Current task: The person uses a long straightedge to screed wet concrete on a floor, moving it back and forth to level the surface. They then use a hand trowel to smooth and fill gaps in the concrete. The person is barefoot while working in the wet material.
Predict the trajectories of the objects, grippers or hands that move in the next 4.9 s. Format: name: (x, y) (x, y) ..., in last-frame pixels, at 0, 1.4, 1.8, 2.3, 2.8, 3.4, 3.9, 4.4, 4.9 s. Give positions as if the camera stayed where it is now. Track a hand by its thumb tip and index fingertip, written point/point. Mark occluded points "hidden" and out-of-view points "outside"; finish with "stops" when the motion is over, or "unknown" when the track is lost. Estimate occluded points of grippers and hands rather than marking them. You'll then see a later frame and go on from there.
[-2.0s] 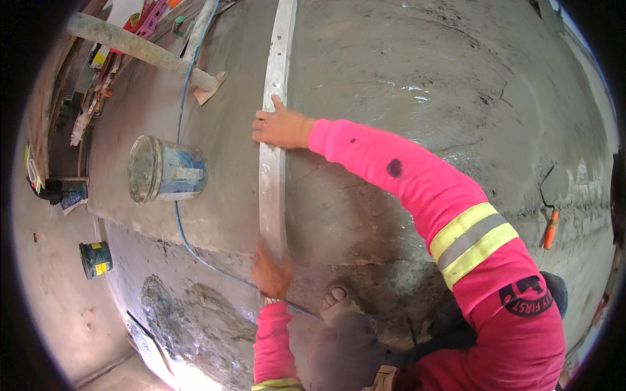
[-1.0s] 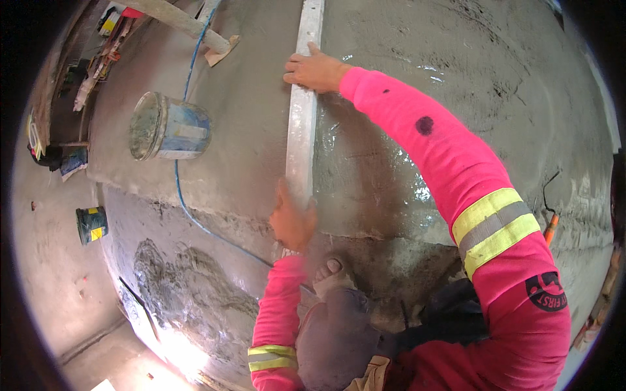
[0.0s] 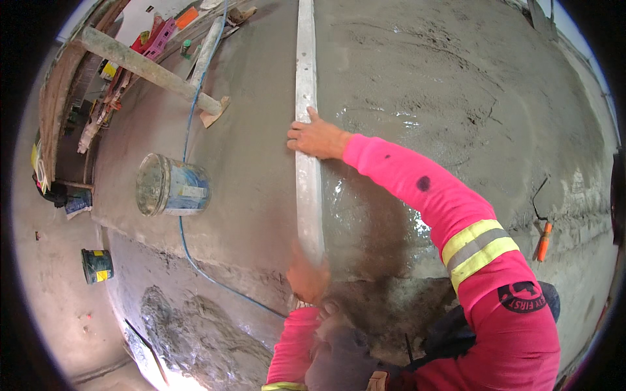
long aluminum straightedge: (306, 98) (322, 90) (328, 89) (337, 85) (342, 82) (349, 85) (355, 83) stops
left hand: (323, 256)/(293, 238) (332, 254)/(302, 236) (336, 254)/(307, 232) (339, 247)/(311, 223) (342, 245)/(315, 221) stops
right hand: (306, 148)/(296, 143) (321, 146)/(311, 142) (326, 140)/(314, 134) (335, 133)/(325, 128) (339, 132)/(330, 126) (341, 134)/(333, 127) (348, 130)/(338, 124) stops

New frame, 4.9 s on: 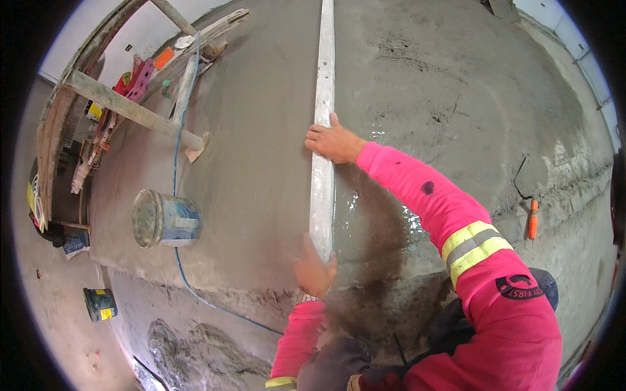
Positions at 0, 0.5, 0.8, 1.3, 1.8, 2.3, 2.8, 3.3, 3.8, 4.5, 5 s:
long aluminum straightedge: (324, 103) (321, 103) (329, 100) (298, 111) stops
orange-handled trowel: (529, 198) (529, 198) (530, 197) (525, 199) (551, 223) hidden hidden hidden outside outside outside
left hand: (334, 257)/(305, 236) (331, 253)/(303, 232) (338, 253)/(304, 232) (329, 303)/(305, 274) outside (522, 257)/(486, 258) (548, 26)/(537, 31) (539, 14)/(534, 22) outside outside outside
right hand: (325, 150)/(315, 144) (453, 133)/(447, 118) (528, 209)/(538, 202) (531, 208)/(529, 216) (548, 274)/(550, 268) unknown

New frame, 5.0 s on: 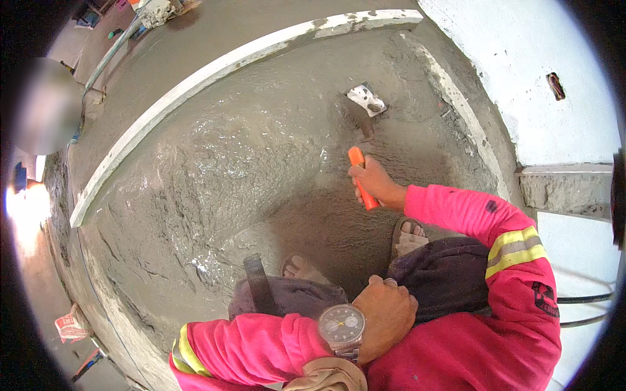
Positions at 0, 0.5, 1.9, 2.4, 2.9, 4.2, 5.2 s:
orange-handled trowel: (360, 142) (335, 156) (381, 98) (379, 76) (396, 73) (418, 79) (432, 38)
right hand: (349, 171)/(357, 170) (338, 192)/(343, 186) (401, 129)/(400, 114) (404, 88)/(413, 80) (416, 81)/(426, 78) (444, 87)/(443, 81) (448, 56)/(447, 55)

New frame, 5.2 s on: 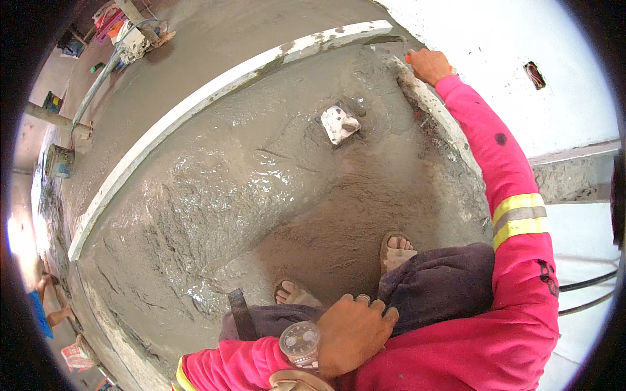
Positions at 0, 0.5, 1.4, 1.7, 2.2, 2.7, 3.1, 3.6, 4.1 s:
orange-handled trowel: (401, 47) (404, 53) (338, 78) (378, 59) (344, 95) (403, 75) (344, 94) (400, 79) (343, 96)
right hand: (419, 63)/(419, 62) (425, 69)/(424, 66) (368, 84)/(361, 76) (396, 77)/(394, 71) (363, 98)/(368, 93) (418, 82)/(425, 82) (369, 96)/(372, 92) (412, 83)/(424, 85) (378, 98)/(374, 95)

